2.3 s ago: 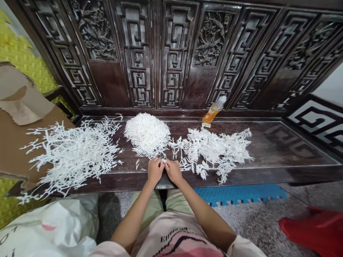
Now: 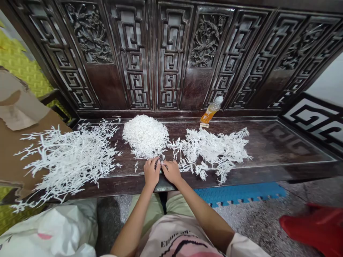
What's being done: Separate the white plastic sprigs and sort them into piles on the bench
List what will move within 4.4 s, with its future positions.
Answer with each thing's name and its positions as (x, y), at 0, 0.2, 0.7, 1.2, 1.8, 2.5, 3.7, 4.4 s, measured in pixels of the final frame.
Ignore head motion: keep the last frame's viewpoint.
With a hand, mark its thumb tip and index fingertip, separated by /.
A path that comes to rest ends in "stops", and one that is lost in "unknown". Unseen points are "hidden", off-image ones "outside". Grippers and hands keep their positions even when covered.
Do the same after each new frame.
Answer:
left hand: (158, 162)/(159, 158) (161, 163)/(163, 162) (160, 163)/(160, 166) (159, 165)/(160, 170) (152, 161)/(152, 158) (151, 163)/(155, 166) (158, 162)/(157, 159) (161, 166)/(162, 168)
right hand: (162, 164)/(163, 167) (162, 164)/(161, 166) (163, 163)/(162, 167) (163, 163)/(162, 167) (166, 159)/(165, 163) stops

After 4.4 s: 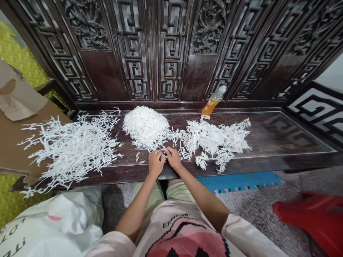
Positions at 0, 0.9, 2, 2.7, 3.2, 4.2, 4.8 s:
white plastic sprig: (175, 141) (176, 142) (175, 141) (176, 141) (177, 141) (177, 141) (202, 137)
left hand: (161, 156)/(162, 158) (163, 155)/(162, 157) (163, 155)/(162, 155) (164, 157)/(165, 156) (163, 157)/(163, 161) (155, 153)/(157, 153) (169, 160)/(169, 158)
right hand: (167, 149)/(166, 154) (163, 151)/(162, 154) (164, 149)/(164, 154) (164, 151)/(164, 154) (166, 148)/(166, 153) (166, 155)/(164, 153) (203, 139)/(201, 137)

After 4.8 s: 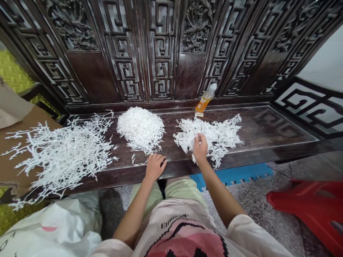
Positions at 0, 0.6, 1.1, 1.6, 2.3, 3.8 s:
white plastic sprig: (196, 135) (226, 107) hidden hidden hidden hidden
left hand: (165, 159)/(165, 158) (152, 152)/(150, 148) (153, 155)/(139, 146) (145, 136)/(134, 133) (133, 142)/(127, 141) (120, 134)/(119, 130)
right hand: (197, 137)/(195, 135) (229, 108)/(226, 107) (164, 147)/(167, 138) (149, 140)/(158, 135) (148, 144)/(157, 138) (163, 120)/(163, 117)

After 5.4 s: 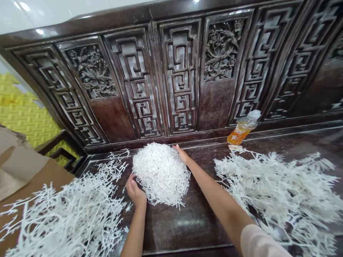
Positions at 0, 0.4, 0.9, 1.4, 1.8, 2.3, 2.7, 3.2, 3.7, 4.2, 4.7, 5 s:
white plastic sprig: hidden hidden hidden hidden hidden (277, 171) (306, 175) outside outside outside outside outside
left hand: (132, 181)/(133, 174) (132, 182)/(134, 175) (134, 181)/(136, 175) (143, 188)/(142, 185) (196, 195)/(195, 186) (290, 180)/(275, 166) (298, 147)/(294, 149) (191, 225)/(198, 223) outside outside outside outside
right hand: (177, 145)/(171, 146) (181, 144)/(177, 148) (180, 145)/(177, 144) (284, 241)/(265, 231) outside/(308, 245) outside/(293, 237) outside/(295, 239) outside/(295, 239) outside outside outside outside

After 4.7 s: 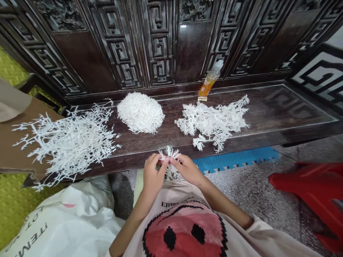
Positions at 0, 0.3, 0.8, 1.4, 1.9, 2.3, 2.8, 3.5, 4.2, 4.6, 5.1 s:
white plastic sprig: (170, 161) (171, 162) (183, 160) (173, 160) (178, 156) (176, 157) (178, 156) (185, 157) (177, 156) (193, 157) (180, 151)
left hand: (168, 160)/(167, 161) (163, 160)/(162, 170) (122, 163)/(124, 173) (163, 159)/(167, 160) (164, 156)/(165, 152) (168, 158)/(167, 165) (168, 162)/(168, 169) (152, 143)/(149, 138) (169, 156)/(169, 161) (141, 150)/(144, 154) (170, 151)/(170, 152)
right hand: (170, 159)/(166, 163) (171, 158)/(174, 167) (191, 147)/(193, 158) (171, 157)/(178, 166) (174, 155)/(180, 162) (171, 157)/(178, 165) (173, 155)/(178, 163) (185, 150)/(184, 156) (174, 157)/(172, 161) (193, 147)/(191, 149) (177, 151)/(174, 154)

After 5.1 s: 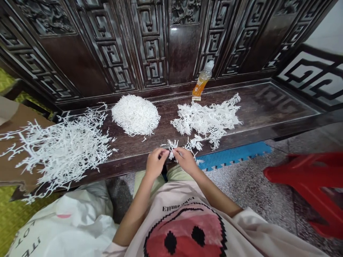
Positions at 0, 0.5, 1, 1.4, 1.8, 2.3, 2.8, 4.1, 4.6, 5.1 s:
white plastic sprig: (177, 151) (177, 154) (176, 153) (182, 151) (182, 154) (176, 151) (175, 153) (174, 151) (173, 151) (170, 149)
left hand: (167, 151)/(168, 153) (167, 158)/(169, 164) (165, 158)/(166, 166) (164, 168)/(164, 179) (146, 145)/(143, 139) (170, 153)/(171, 160) (165, 158)/(166, 166) (165, 157)/(167, 164) (161, 157)/(161, 164) (158, 154)/(159, 161)
right hand: (174, 151)/(172, 155) (173, 155)/(171, 157) (174, 153)/(169, 154) (183, 147)/(181, 149) (179, 149)/(178, 153) (172, 151)/(169, 154) (171, 154)/(168, 157) (169, 152)/(166, 153) (166, 150)/(164, 154) (162, 147)/(161, 151)

